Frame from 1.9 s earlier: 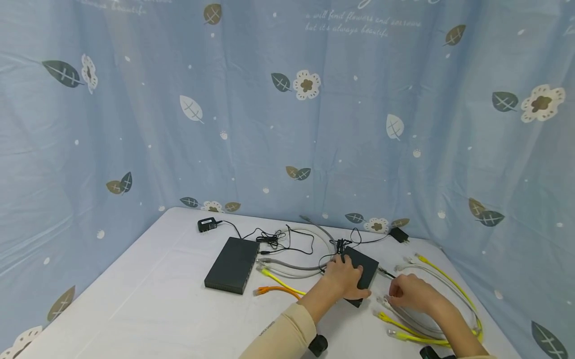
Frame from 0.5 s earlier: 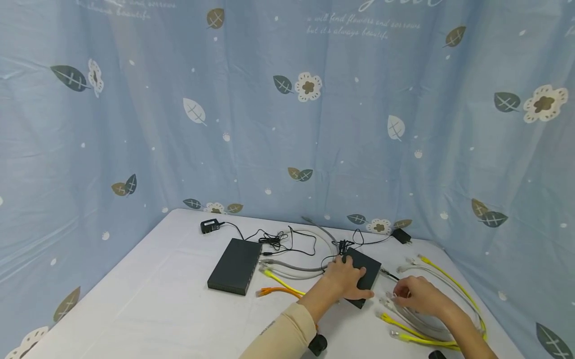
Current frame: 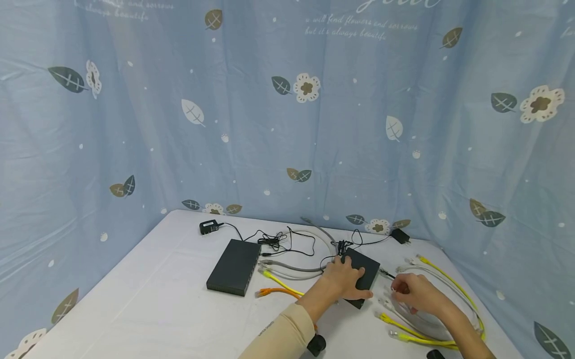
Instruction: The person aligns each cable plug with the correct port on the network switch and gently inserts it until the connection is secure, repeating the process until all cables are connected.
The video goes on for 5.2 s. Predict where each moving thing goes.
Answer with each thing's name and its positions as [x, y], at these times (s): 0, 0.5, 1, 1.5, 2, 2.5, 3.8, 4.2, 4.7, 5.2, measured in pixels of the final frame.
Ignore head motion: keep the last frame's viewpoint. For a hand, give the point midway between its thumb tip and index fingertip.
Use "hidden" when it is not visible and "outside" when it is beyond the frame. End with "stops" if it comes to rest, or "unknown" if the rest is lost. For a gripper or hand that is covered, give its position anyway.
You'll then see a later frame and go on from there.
light gray ethernet cable: [440, 330] [468, 323] [470, 323] [468, 324] [465, 324] stops
right hand: [393, 299] [391, 286] [392, 285] [391, 284] [390, 284] [389, 283] [386, 285] stops

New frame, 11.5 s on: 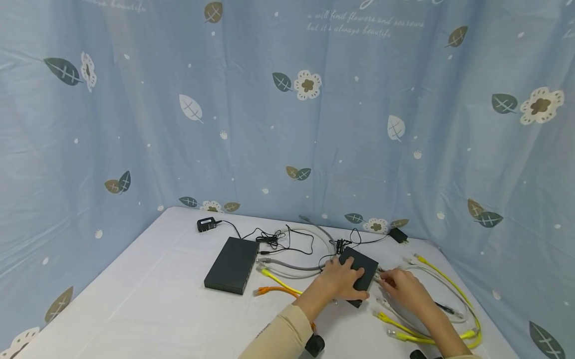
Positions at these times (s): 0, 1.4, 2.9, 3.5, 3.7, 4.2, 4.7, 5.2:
gray ethernet cable: [420, 332] [420, 332] [422, 334] [422, 334] [422, 334] [423, 332] [425, 331] [431, 326]
right hand: [380, 287] [381, 296] [387, 314] [388, 311] [388, 310] [388, 306] [388, 305] [385, 297]

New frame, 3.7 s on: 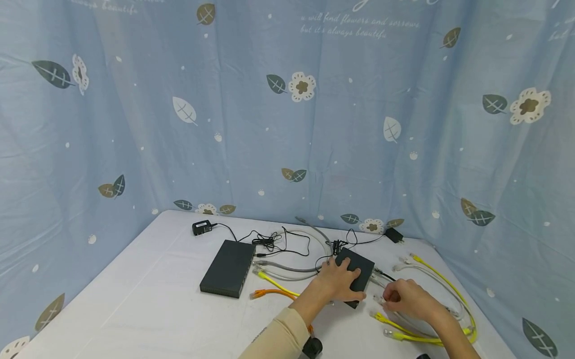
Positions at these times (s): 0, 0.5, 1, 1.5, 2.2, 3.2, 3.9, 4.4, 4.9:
gray ethernet cable: [419, 333] [420, 331] [421, 329] [427, 325] [425, 323] [422, 324] stops
right hand: [384, 309] [384, 306] [384, 304] [382, 297] [380, 299] [381, 298] [379, 297] stops

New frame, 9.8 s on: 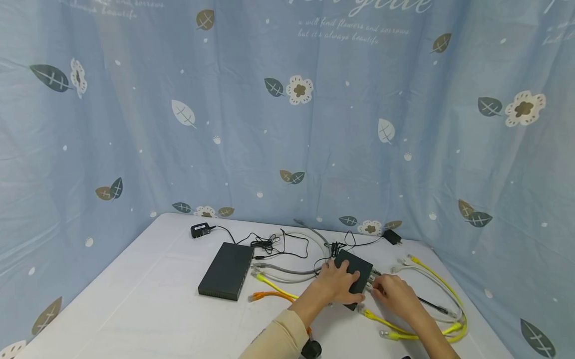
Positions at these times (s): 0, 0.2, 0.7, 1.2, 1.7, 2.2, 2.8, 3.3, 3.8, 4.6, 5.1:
right hand: [373, 296] [373, 297] [371, 295] [371, 298] [371, 299] [370, 299] [373, 298] [370, 309] [369, 317] [371, 323] [373, 322]

